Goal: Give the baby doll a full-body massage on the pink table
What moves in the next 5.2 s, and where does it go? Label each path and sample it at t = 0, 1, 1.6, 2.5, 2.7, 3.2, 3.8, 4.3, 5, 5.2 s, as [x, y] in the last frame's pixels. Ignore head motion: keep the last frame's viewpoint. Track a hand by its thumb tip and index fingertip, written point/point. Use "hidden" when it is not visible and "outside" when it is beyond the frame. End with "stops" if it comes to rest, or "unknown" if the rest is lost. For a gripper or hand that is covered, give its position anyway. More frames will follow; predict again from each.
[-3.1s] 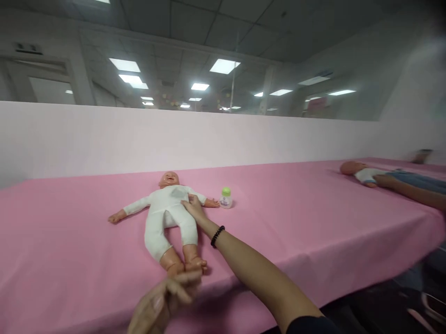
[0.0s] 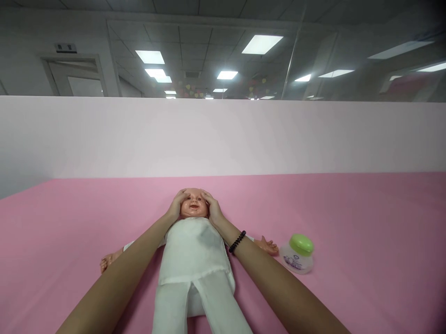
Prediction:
left hand: [193, 192]/[192, 192] [192, 192]/[192, 192] [191, 191]/[192, 193] [194, 194]/[192, 192] [192, 193]/[191, 192] [193, 193]/[192, 192] [191, 190]/[192, 193] [194, 193]/[192, 191] [191, 192]/[190, 188] [194, 212]/[188, 184]
right hand: [200, 193]/[198, 192] [198, 194]/[198, 192] [199, 193]/[198, 192] [197, 195]/[198, 192] [198, 195]/[198, 192] [196, 195]/[198, 191] [198, 195]/[198, 192] [197, 196]/[198, 191] [197, 195]/[199, 185] [196, 214]/[201, 187]

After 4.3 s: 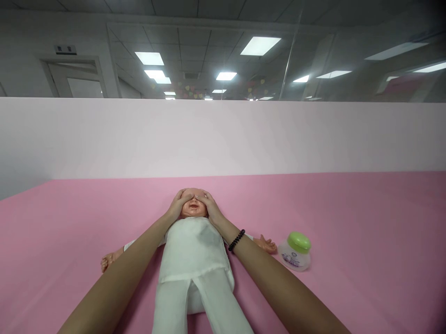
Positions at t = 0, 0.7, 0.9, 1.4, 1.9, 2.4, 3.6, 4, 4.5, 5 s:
left hand: [194, 193]/[191, 191] [191, 192]/[190, 188] [193, 212]/[188, 184] stops
right hand: [196, 196]/[198, 191] [196, 195]/[199, 185] [195, 213]/[201, 187] [199, 217]/[200, 187] [196, 215]/[199, 187] stops

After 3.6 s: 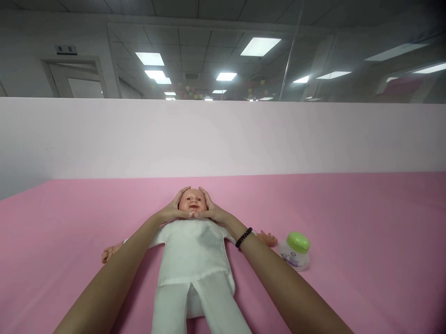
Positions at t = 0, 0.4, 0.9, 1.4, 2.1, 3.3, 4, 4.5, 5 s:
baby doll in white onesie: [193, 256] [193, 255] [193, 255] [193, 255] [191, 247] [192, 275] [192, 275] [192, 275] [191, 259]
small clear jar with green lid: [295, 251] [295, 251] [295, 251] [295, 251] [295, 251] [260, 272] [256, 260] stops
left hand: [194, 214]/[192, 188] [191, 212]/[191, 187] [192, 212]/[191, 188] [192, 213]/[191, 188] [190, 210]/[183, 187] [215, 229]/[240, 243] [231, 248]/[233, 212] [180, 221]/[195, 204] [189, 244]/[187, 222]
right hand: [195, 215]/[200, 187] [196, 214]/[199, 188] [196, 213]/[200, 188] [195, 214]/[200, 188] [194, 214]/[205, 192] [246, 239]/[241, 225] [219, 296]/[206, 226] [201, 213]/[185, 208] [188, 243]/[186, 224]

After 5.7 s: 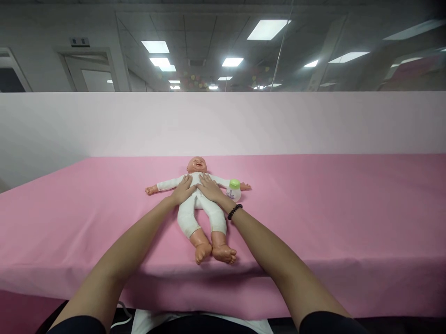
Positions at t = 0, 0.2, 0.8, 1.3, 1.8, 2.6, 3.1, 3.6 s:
left hand: [196, 184]/[193, 178] [193, 182]/[189, 186] [195, 184]/[193, 180] [198, 186]/[200, 178] [195, 185]/[197, 188] [194, 185]/[197, 184] [193, 184]/[192, 187] [196, 186]/[192, 178]
right hand: [196, 184]/[198, 176] [199, 182]/[205, 183] [197, 183]/[206, 179] [198, 185]/[197, 177] [201, 184]/[196, 184] [201, 185]/[195, 182] [203, 184]/[205, 188] [199, 185]/[203, 176]

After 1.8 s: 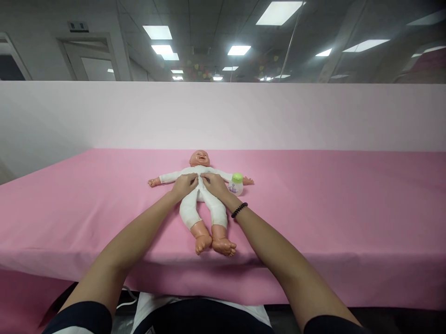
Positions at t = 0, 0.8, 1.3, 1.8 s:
left hand: [197, 178]/[199, 182] [196, 179]/[200, 178] [196, 177]/[194, 180] [198, 179]/[195, 171]
right hand: [203, 178]/[198, 178] [203, 179]/[197, 175] [205, 177]/[207, 182] [202, 179]/[206, 170]

